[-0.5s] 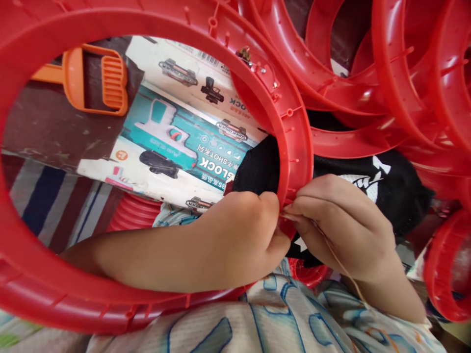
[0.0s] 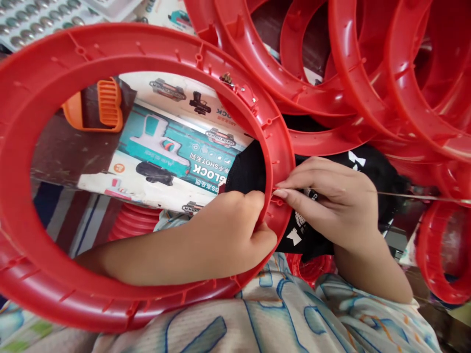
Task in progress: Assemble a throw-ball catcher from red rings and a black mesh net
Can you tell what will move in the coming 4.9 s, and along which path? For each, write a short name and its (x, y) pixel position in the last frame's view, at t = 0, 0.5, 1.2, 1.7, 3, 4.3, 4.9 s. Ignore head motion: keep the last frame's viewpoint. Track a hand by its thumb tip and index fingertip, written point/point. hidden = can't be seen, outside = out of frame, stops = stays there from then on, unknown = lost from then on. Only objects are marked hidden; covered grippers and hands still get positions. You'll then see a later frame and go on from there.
large red plastic ring: (136, 176) (152, 180) (183, 184) (192, 189) (186, 185) (193, 185) (184, 183)
thin copper wire: (390, 194) (400, 154) (362, 156) (283, 196) (276, 189) (281, 182) (284, 190)
left hand: (255, 223)/(253, 223) (253, 227)/(251, 228) (276, 211)/(280, 201) (262, 219)/(262, 224) (267, 220)/(268, 216) (292, 214)/(281, 202) (287, 200)/(288, 193)
right hand: (278, 189)/(280, 194) (283, 184)/(285, 191) (280, 181)/(274, 194) (290, 175)/(289, 182) (283, 171)/(283, 181) (289, 168)/(286, 174) (292, 191)/(285, 192)

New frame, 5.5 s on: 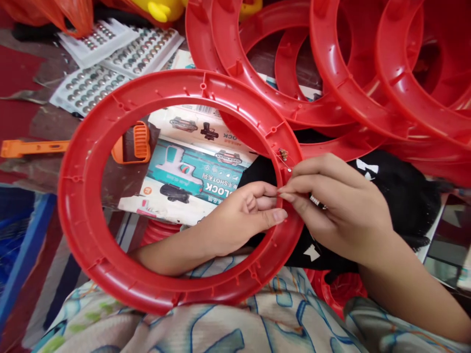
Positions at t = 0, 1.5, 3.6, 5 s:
large red plastic ring: (182, 191) (177, 202) hidden (379, 134)
black mesh net with white logo: hidden hidden (323, 277) (383, 289)
thin copper wire: (280, 193) (304, 189) hidden hidden
left hand: (308, 220)/(286, 201) (294, 199)/(286, 188) unknown
right hand: (289, 189)/(285, 197) (321, 194)/(312, 196) (321, 282)/(312, 274) (385, 313)/outside

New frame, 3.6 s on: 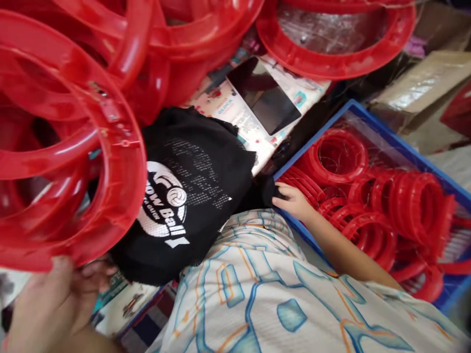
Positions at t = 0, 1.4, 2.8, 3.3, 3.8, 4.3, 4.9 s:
large red plastic ring: hidden (28, 153) (42, 206) (26, 207) hidden hidden (69, 208)
black mesh net with white logo: (269, 192) (127, 233) (32, 242) (36, 248) hidden hidden (68, 206)
right hand: (267, 199)/(266, 197) (140, 245)/(149, 266) (35, 264)/(56, 273) outside/(103, 333) unknown

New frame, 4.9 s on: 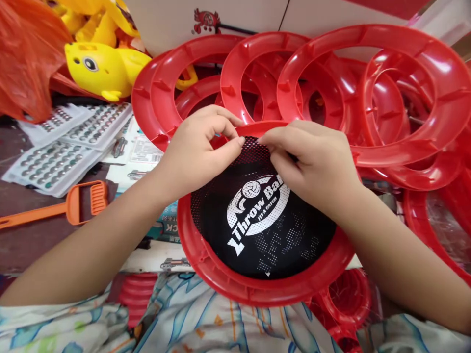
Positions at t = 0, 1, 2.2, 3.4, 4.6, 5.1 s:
large red plastic ring: (266, 214) (265, 215) (261, 218) (258, 218) (255, 220) (255, 220)
black mesh net with white logo: (261, 208) (260, 213) (263, 213) (261, 215) (256, 218) (258, 218)
left hand: (242, 139)/(239, 149) (236, 150)/(235, 157) (245, 161)/(258, 149) (247, 167)/(269, 147) (287, 146)/(278, 153) (283, 146)/(277, 152)
right hand: (272, 145)/(257, 142) (263, 162)/(250, 152) (276, 140)/(280, 152) (298, 142)/(296, 151) (302, 154)/(297, 162) (301, 150)/(297, 161)

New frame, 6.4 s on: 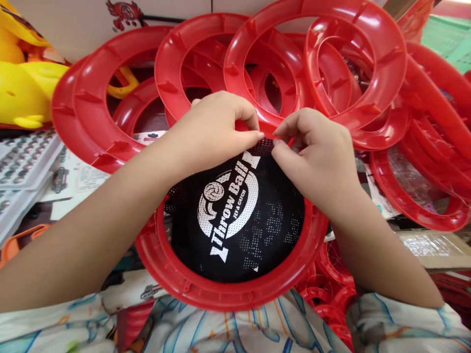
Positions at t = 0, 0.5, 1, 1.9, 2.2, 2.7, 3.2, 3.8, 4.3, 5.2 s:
left hand: (261, 133)/(256, 139) (241, 128)/(242, 136) (268, 147)/(263, 153) (262, 150)/(257, 152) (263, 143)/(254, 147) (260, 141)/(252, 145) (263, 141)/(252, 148) (266, 143)/(254, 148) (265, 140)/(252, 147) (265, 143)/(258, 146)
right hand: (283, 141)/(273, 137) (275, 164)/(279, 167) (274, 176)/(276, 172) (272, 162)/(267, 161) (275, 160)/(266, 153) (276, 159)/(267, 151) (279, 160)/(268, 153) (282, 164)/(270, 157) (285, 159)/(272, 155) (292, 161)/(289, 149)

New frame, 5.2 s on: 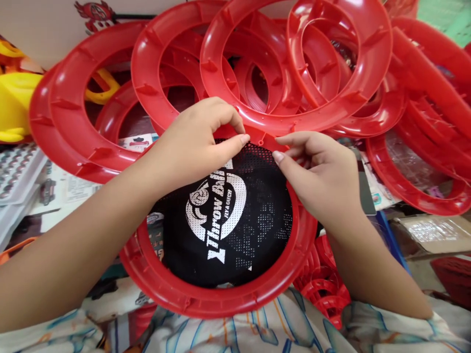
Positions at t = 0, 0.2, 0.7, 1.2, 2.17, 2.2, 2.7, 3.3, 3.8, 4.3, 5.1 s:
large red plastic ring: (219, 222) (220, 222) (220, 220) (205, 215) (231, 215) (231, 216) (230, 217) stops
black mesh net with white logo: (224, 215) (226, 214) (226, 215) (211, 211) (221, 210) (221, 209) (224, 205) (222, 204) (222, 204) (225, 207) (225, 207)
left hand: (248, 136)/(242, 140) (247, 140)/(244, 141) (249, 156)/(257, 156) (220, 139)/(238, 139) (235, 133)/(240, 137) (236, 134)/(241, 138) (239, 131)/(231, 137) (234, 130)/(226, 137) (230, 129)/(225, 135) (240, 148)/(254, 146) (240, 149)/(253, 143)
right hand: (279, 153)/(275, 141) (278, 152)/(274, 142) (277, 156)/(273, 142) (275, 194)/(291, 166) (272, 163)/(267, 161) (274, 160)/(266, 157) (272, 147)/(252, 141) (266, 147)/(248, 138) (270, 147)/(254, 136) (279, 140)/(270, 122) (280, 143)/(271, 123)

